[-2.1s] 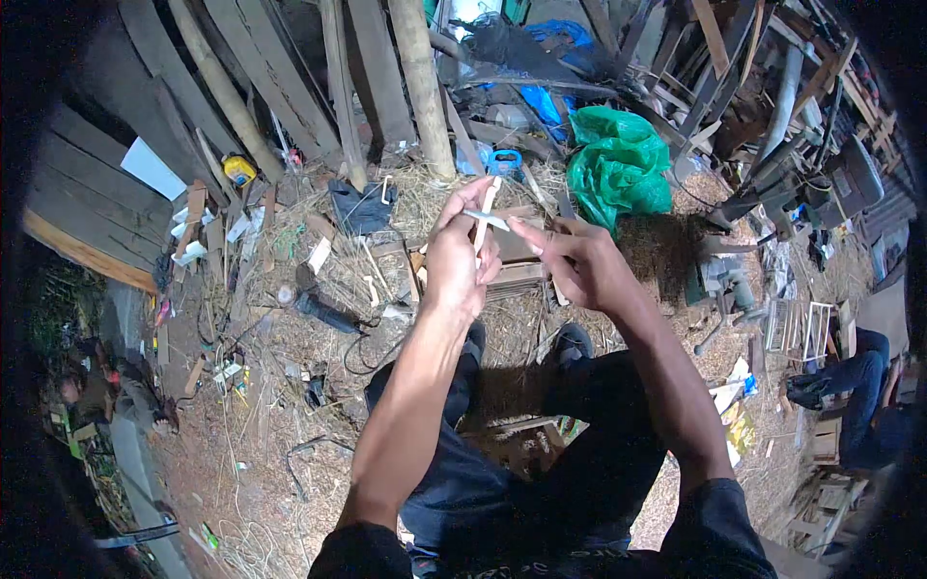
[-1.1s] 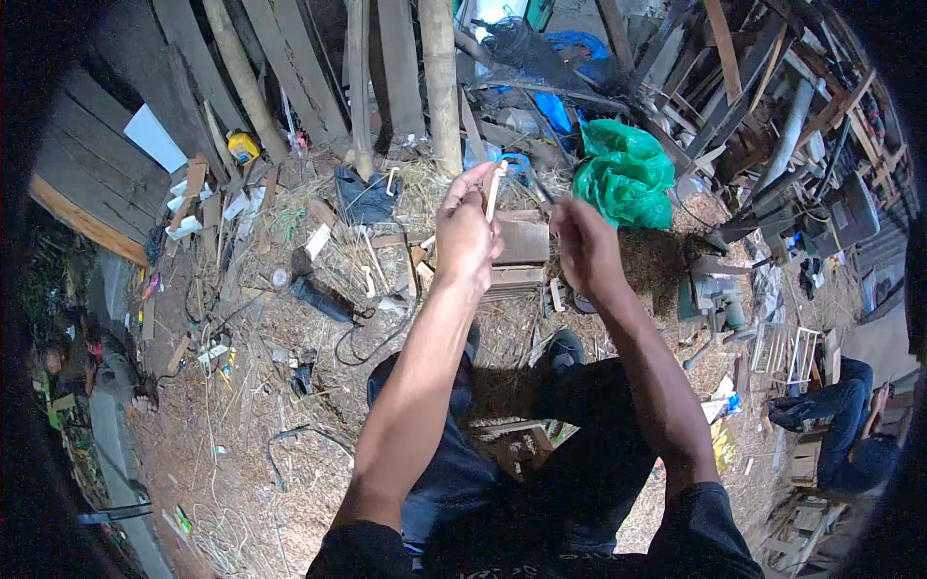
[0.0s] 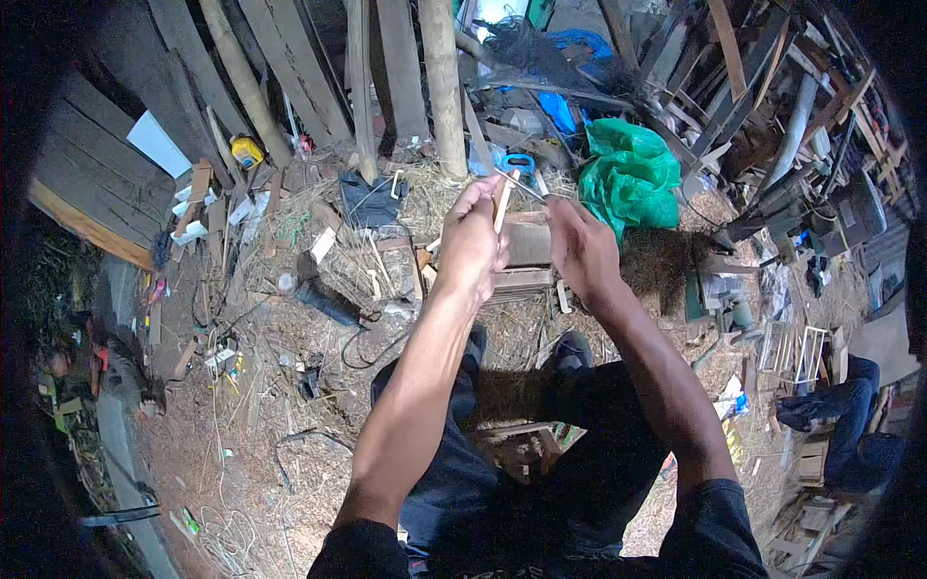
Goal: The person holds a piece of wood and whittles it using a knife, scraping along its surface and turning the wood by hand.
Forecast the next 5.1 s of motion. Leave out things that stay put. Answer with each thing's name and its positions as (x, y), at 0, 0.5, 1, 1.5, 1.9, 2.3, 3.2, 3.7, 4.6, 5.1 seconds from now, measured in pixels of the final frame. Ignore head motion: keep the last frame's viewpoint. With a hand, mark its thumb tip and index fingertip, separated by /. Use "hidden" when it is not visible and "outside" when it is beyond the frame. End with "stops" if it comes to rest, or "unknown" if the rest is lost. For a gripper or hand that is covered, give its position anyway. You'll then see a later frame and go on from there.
small pale carved wood piece: (503, 207) (508, 202) (502, 202) (514, 226) (499, 196) (534, 198) (501, 199) (487, 201) (510, 213) (524, 220)
metal carving knife: (547, 204) (581, 188) (556, 196) (542, 205) (578, 187) (576, 192) (600, 185) (544, 219) (548, 233) (567, 219)
left hand: (487, 191)/(504, 182) (500, 189)/(521, 176) (494, 190)/(513, 174) (507, 208)/(522, 200) (491, 180)/(507, 167) (522, 186)/(528, 179) (490, 181)/(509, 192) (476, 194)/(493, 197) (503, 202)/(520, 171) (512, 203)/(530, 181)
right hand: (556, 219)/(551, 204) (580, 196)/(566, 203) (562, 209)/(562, 201) (553, 221)/(551, 209) (566, 193)/(562, 189) (556, 194)/(553, 192) (600, 190)/(583, 191) (563, 247)/(547, 206) (576, 273)/(544, 227) (585, 260)/(559, 214)

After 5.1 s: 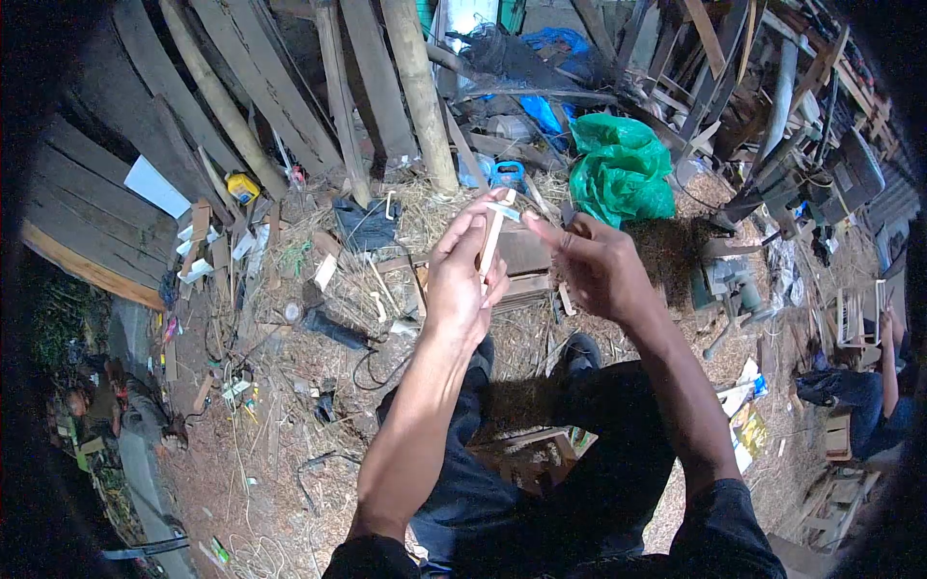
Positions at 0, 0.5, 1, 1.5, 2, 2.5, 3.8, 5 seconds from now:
small pale carved wood piece: (494, 234) (476, 228) (483, 236) (479, 237) (501, 241) (486, 238) (485, 232) (496, 230)
metal carving knife: (539, 227) (515, 246) (528, 235) (517, 254) (538, 229) (522, 244) (539, 228) (544, 220)
left hand: (479, 219)/(496, 194) (464, 221)/(477, 190) (470, 227)/(484, 198) (464, 220)/(478, 194) (478, 224)/(495, 202) (471, 231)/(486, 201) (469, 222)/(484, 197) (481, 207)/(493, 195)
right hand: (565, 266)/(527, 224) (548, 280)/(506, 246) (557, 262)/(519, 228) (551, 281)/(509, 252) (573, 270)/(533, 223) (555, 280)/(515, 239) (561, 263)/(542, 229) (555, 241)/(547, 218)

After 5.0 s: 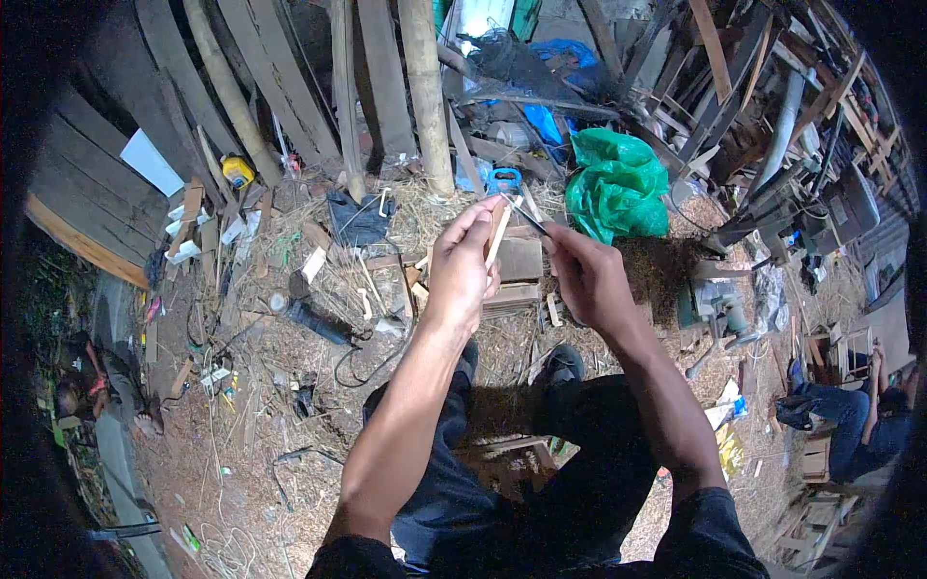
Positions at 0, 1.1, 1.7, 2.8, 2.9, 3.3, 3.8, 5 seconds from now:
small pale carved wood piece: (498, 237) (469, 227) (458, 212) (541, 219) (545, 217) (508, 227) (463, 219) (458, 234)
metal carving knife: (546, 232) (501, 232) (548, 202) (593, 231) (594, 235) (583, 222) (518, 230) (513, 245)
left hand: (486, 213)/(498, 202) (454, 209)/(474, 191) (437, 198)/(452, 186) (533, 224)/(519, 217) (539, 226)/(525, 218) (491, 197)/(506, 210) (458, 212)/(467, 201) (450, 216)/(469, 189)
right hand: (555, 253)/(549, 229) (517, 250)/(499, 218) (543, 208)/(544, 200) (558, 220)/(552, 218) (565, 218)/(559, 217) (553, 225)/(548, 232) (554, 267)/(516, 222) (549, 281)/(509, 243)

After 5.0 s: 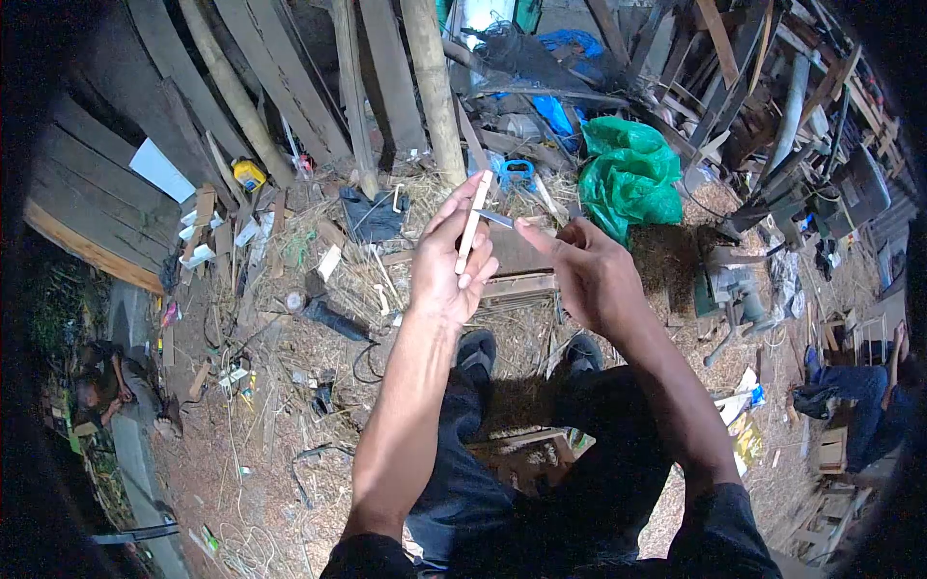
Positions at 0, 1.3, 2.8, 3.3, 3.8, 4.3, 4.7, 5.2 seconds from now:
small pale carved wood piece: (472, 223) (485, 227) (490, 228) (501, 229) (513, 234) (518, 239) (489, 221) (489, 220)
metal carving knife: (527, 232) (543, 218) (529, 235) (533, 232) (542, 222) (546, 219) (556, 218) (543, 214)
left hand: (463, 204)/(481, 178) (478, 210)/(491, 182) (481, 213)/(494, 184) (486, 209)/(502, 184) (497, 214)/(514, 192) (502, 210)/(517, 190) (468, 197)/(484, 181) (473, 201)/(489, 183)
right hand: (565, 267)/(523, 229) (569, 253)/(533, 215) (563, 268)/(522, 233) (567, 266)/(527, 231) (572, 259)/(537, 220) (574, 257)/(540, 215) (572, 238)/(556, 214) (550, 230)/(545, 212)

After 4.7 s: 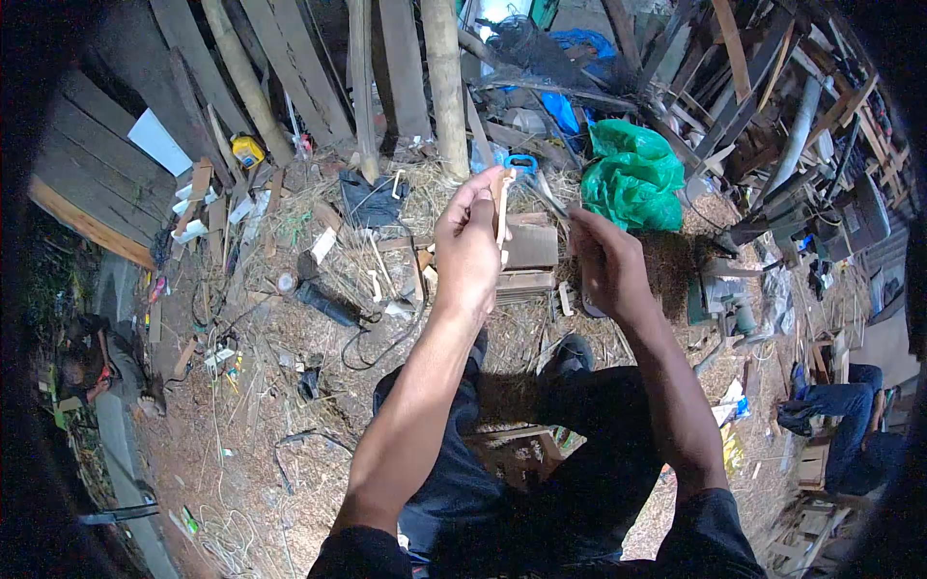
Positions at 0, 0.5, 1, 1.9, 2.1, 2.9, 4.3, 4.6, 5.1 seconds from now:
small pale carved wood piece: (503, 214) (502, 213) (502, 216) (526, 227) (537, 238) (512, 226) (517, 229) (532, 247) (509, 201)
metal carving knife: (569, 217) (556, 212) (550, 215) (560, 207) (561, 207) (585, 221) (564, 236) (574, 234) (607, 209)
left hand: (484, 188)/(500, 174) (488, 193)/(504, 176) (494, 199)/(508, 183) (523, 199)/(537, 189) (535, 208)/(550, 203) (514, 197)/(533, 179) (512, 204)/(530, 181) (535, 208)/(556, 197) (503, 183)/(517, 162)
right hand: (584, 238)/(571, 213) (562, 229)/(558, 210) (557, 229)/(553, 221) (565, 223)/(570, 221) (566, 232)/(567, 219) (582, 234)/(579, 229) (563, 254)/(556, 219) (576, 247)/(573, 223) (613, 216)/(614, 204)

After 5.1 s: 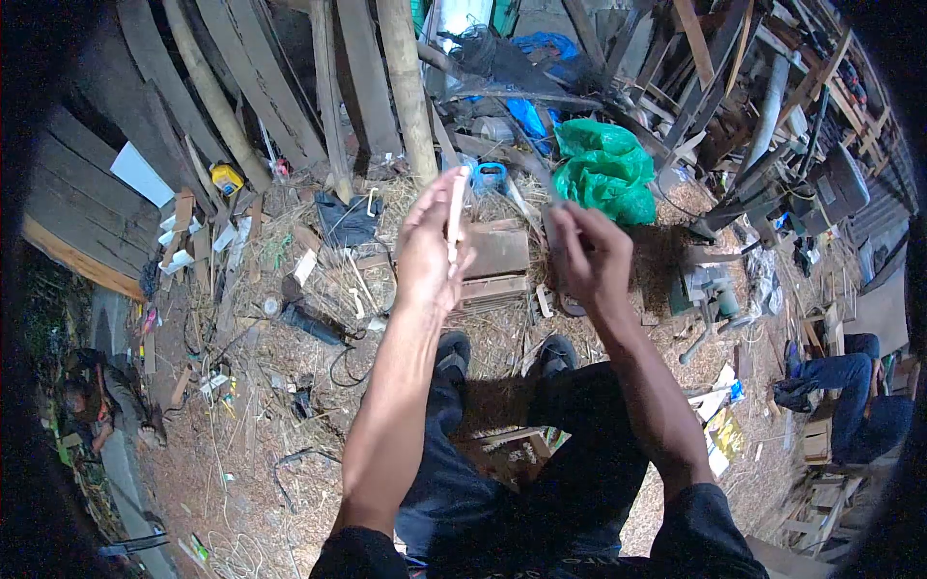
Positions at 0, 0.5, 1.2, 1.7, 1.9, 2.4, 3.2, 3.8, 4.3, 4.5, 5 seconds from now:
small pale carved wood piece: (456, 213) (505, 213) (508, 236) (464, 223) (461, 226) (470, 235) (459, 230) (470, 240) (481, 240) (460, 228) (461, 230)
metal carving knife: (555, 210) (557, 222) (562, 223) (548, 210) (524, 222) (516, 223) (527, 221) (521, 230) (529, 228) (547, 221) (516, 227)
left hand: (448, 197)/(463, 175) (493, 211)/(495, 185) (495, 209)/(506, 191) (449, 197)/(468, 182) (452, 201)/(472, 184) (465, 205)/(484, 194) (455, 205)/(486, 193) (466, 204)/(489, 184) (473, 200)/(488, 181) (448, 197)/(464, 178) (454, 202)/(474, 181)
right hand: (561, 216)/(561, 204) (523, 217)/(519, 212) (531, 219)/(530, 220) (536, 216)/(532, 215) (522, 231)/(518, 230) (516, 237)/(527, 235) (522, 230)/(506, 233) (532, 251)/(518, 208) (528, 245)/(520, 211) (554, 217)/(534, 203) (526, 241)/(517, 218)

